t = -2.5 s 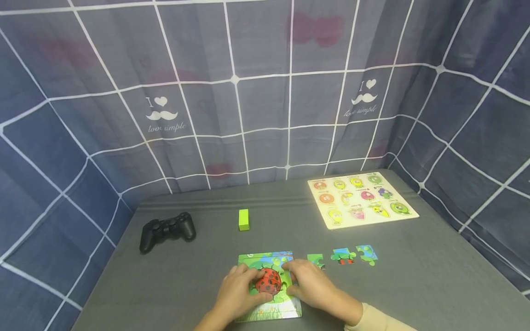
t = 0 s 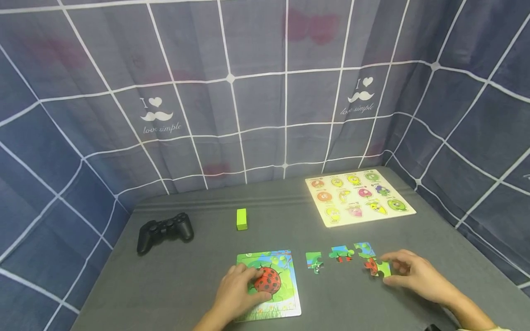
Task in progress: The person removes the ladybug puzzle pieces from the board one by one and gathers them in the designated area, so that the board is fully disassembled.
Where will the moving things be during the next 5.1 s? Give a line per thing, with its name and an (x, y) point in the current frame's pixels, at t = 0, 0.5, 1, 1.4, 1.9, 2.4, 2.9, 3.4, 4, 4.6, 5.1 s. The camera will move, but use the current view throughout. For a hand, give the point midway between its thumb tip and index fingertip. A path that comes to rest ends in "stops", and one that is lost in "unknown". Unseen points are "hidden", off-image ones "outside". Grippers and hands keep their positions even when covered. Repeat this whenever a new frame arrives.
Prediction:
left hand: (265, 290) (265, 290) (265, 290) (265, 290) (266, 291) (265, 291) (265, 291) (265, 291) (266, 291) (266, 291) (253, 288)
right hand: (382, 273) (390, 279) (387, 281) (387, 282) (385, 282) (385, 280) (385, 280) (385, 279) (313, 274) (274, 289) (274, 292)

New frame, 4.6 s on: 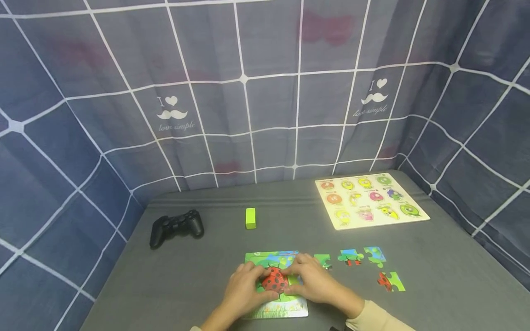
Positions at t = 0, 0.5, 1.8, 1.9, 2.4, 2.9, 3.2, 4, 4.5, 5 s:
left hand: (273, 290) (260, 286) (258, 293) (258, 292) (258, 292) (261, 293) stops

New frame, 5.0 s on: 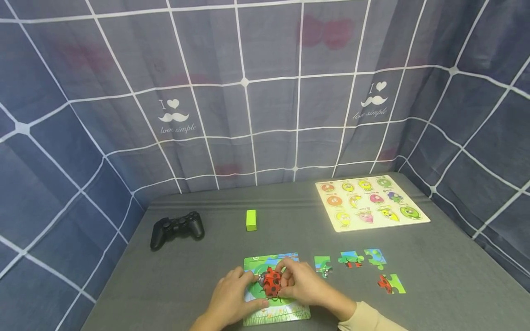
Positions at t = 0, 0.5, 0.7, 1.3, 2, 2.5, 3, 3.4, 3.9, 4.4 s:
red black-spotted puzzle piece: (272, 282) (345, 281) (359, 290) (364, 287) stops
right hand: (277, 288) (348, 287) (363, 295) (368, 289) (368, 292) (364, 290) (357, 289) (272, 317) stops

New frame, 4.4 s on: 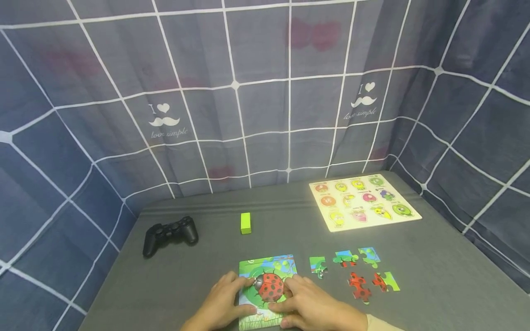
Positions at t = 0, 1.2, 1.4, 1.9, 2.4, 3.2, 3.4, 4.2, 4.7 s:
right hand: (271, 322) (268, 327) (271, 328) (273, 326) (274, 300) (258, 296) stops

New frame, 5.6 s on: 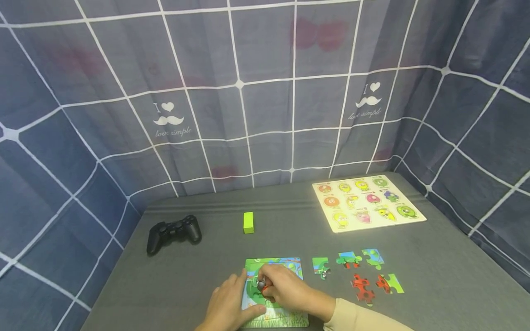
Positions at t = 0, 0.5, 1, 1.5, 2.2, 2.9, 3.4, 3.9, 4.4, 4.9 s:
green puzzle piece with ladybug head: (258, 286) (266, 276) (264, 282) (268, 281) (267, 280) (269, 282) (272, 277) stops
right hand: (258, 293) (263, 279) (262, 288) (267, 289) (264, 285) (266, 290) (270, 286) stops

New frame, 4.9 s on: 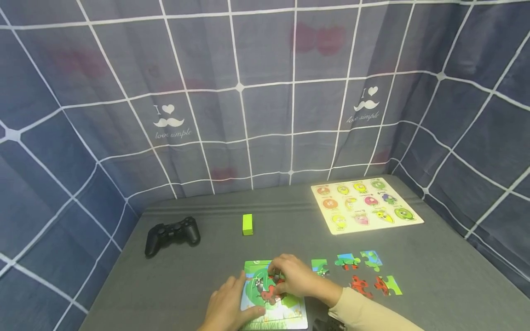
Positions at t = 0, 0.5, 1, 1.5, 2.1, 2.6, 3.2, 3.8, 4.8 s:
green puzzle piece with ladybug head: (272, 279) (272, 282) (336, 274) (434, 317) (339, 295) (333, 294) (330, 296) (330, 297) hidden
right hand: (269, 289) (268, 288) (336, 280) (431, 319) (338, 298) (331, 298) (331, 300) (332, 301) (295, 307)

